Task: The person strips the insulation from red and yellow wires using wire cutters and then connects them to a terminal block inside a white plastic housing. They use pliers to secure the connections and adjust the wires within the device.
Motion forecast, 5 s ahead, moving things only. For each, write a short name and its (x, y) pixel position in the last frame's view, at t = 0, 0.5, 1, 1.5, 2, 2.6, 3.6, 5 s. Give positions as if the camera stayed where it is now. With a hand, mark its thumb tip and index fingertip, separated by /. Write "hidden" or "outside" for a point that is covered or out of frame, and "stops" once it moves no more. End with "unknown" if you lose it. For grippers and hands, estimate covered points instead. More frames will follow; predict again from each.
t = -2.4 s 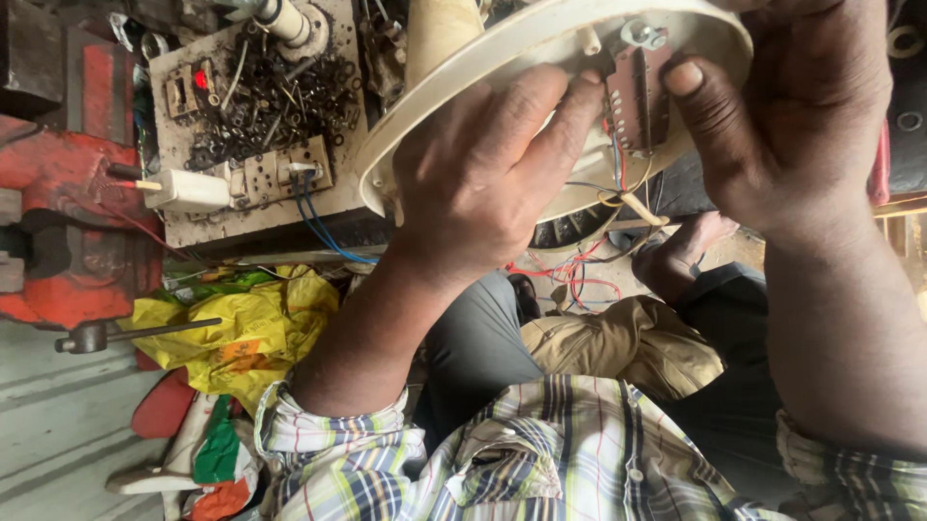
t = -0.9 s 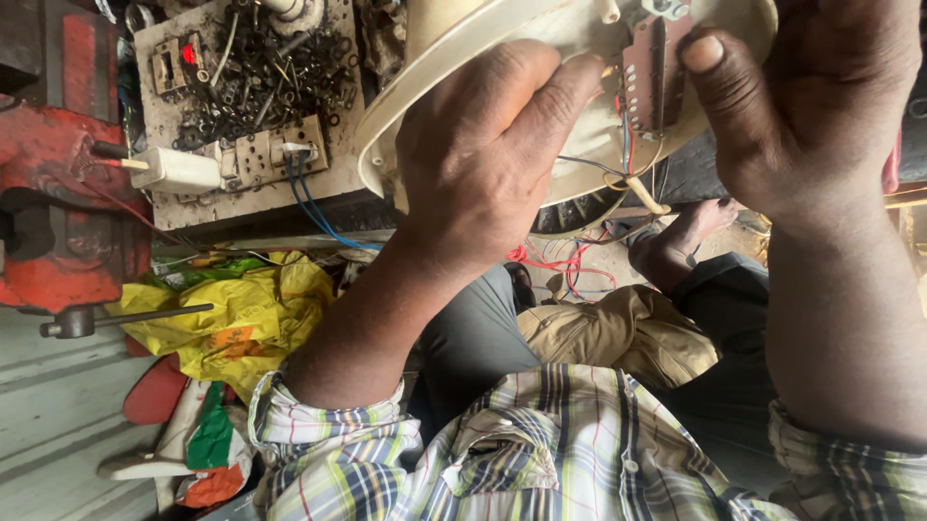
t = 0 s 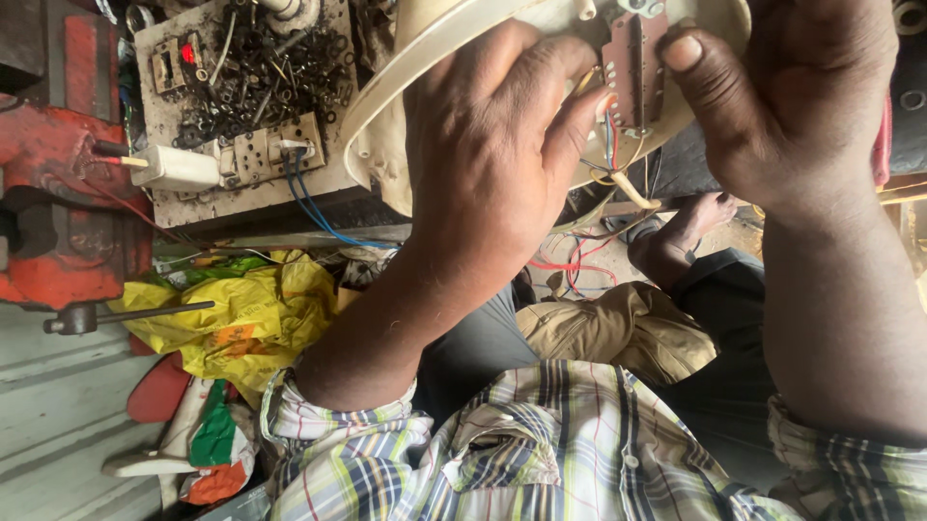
white plastic fan base housing: (558, 80) (550, 83) (547, 67) (550, 63) (560, 56) (550, 66) (558, 67) (554, 59)
left hand: (609, 96)/(585, 60) (612, 84)/(587, 75) (571, 119)/(566, 81) (567, 100)/(559, 67) (564, 94)/(572, 72) (550, 110)/(566, 71) (557, 111)/(579, 69) (584, 89)/(580, 70)
right hand: (683, 64)/outside (673, 68)/outside (674, 63)/outside (678, 68)/outside (682, 80)/(746, 9) (643, 108)/(626, 85) (658, 124)/outside (640, 130)/(767, 17)

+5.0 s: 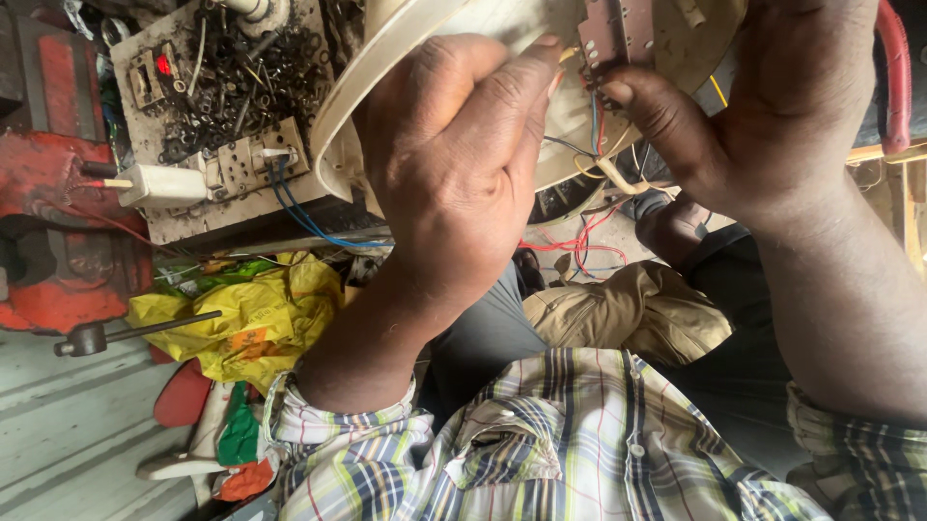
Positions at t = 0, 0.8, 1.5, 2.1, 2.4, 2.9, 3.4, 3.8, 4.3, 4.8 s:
white plastic fan base housing: (533, 41) (526, 38) (520, 35) (523, 36) (518, 38) (517, 45) (514, 46) (508, 47) (474, 88) (455, 99)
red wire with yellow tip: (566, 55) (553, 60) (555, 55) (566, 47) (564, 47) (557, 61) (550, 74) (553, 75) hidden hidden
left hand: (561, 73)/(554, 53) (544, 86)/(527, 58) (552, 84)/(538, 49) (558, 69)/(546, 35) (555, 69)/(550, 37) (557, 82)/(549, 27) (571, 88)/(552, 68) (567, 82)/(555, 68) (539, 109)/(532, 65) (524, 115)/(493, 101)
right hand: (631, 109)/outside (641, 112)/outside (643, 109)/outside (648, 114)/outside (638, 117)/outside (642, 110)/outside (640, 103)/outside (630, 103)/outside (585, 102)/outside (584, 106)/(545, 37)

